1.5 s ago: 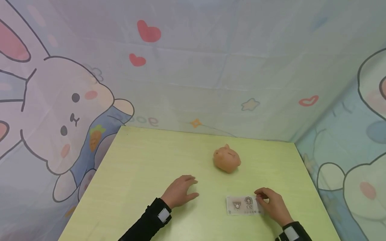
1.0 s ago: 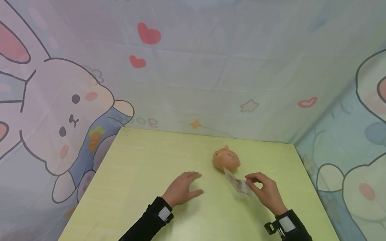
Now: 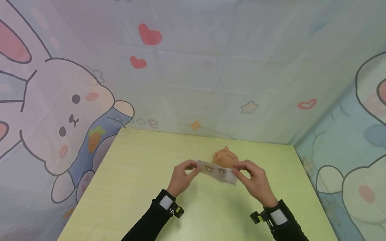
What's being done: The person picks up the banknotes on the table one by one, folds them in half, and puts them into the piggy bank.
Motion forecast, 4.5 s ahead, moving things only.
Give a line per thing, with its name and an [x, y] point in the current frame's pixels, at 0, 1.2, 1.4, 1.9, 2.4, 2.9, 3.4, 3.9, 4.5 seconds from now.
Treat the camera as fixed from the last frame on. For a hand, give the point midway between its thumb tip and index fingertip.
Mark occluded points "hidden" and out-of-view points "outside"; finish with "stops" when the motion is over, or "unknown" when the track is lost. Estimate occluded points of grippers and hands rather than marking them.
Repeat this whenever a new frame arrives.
pale pink cartoon banknote: [217, 172] [215, 165] [215, 165] [216, 166] [215, 165] [211, 164] stops
left hand: [205, 163] [202, 162] [201, 162] [202, 165] [205, 168] [212, 166] [215, 165] [217, 166] [218, 168]
right hand: [236, 166] [235, 160] [235, 160] [234, 161] [228, 161] [222, 162] stops

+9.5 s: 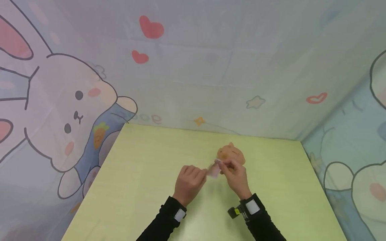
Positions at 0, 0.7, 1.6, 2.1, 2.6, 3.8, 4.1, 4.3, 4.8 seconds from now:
left hand: [209, 168] [213, 167] [212, 167] [216, 167] [216, 159] [214, 163] stops

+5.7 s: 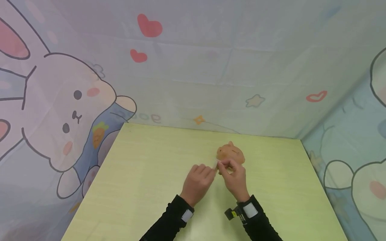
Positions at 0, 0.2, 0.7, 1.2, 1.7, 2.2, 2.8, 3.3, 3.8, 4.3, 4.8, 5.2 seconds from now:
pale pink cartoon banknote: [216, 165] [216, 165] [216, 165] [217, 165] [214, 170] [214, 169] [214, 169] [214, 167] [216, 167] [227, 165] [242, 156] [241, 156]
left hand: [218, 166] [219, 168] [217, 168] [218, 167] [218, 160] [217, 161] [216, 163] [216, 165] [216, 167] [224, 163] [236, 148] [240, 148]

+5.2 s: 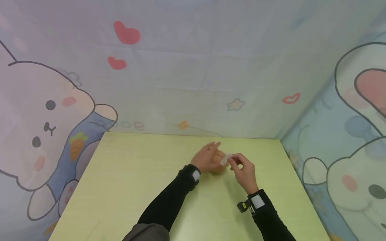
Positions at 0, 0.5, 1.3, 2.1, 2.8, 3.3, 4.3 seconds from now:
pale pink cartoon banknote: [226, 159] [224, 158] [221, 151] [222, 150] [221, 154] [220, 153] hidden
right hand: [232, 156] [230, 153] [226, 146] [227, 146] [225, 153] [225, 151] unknown

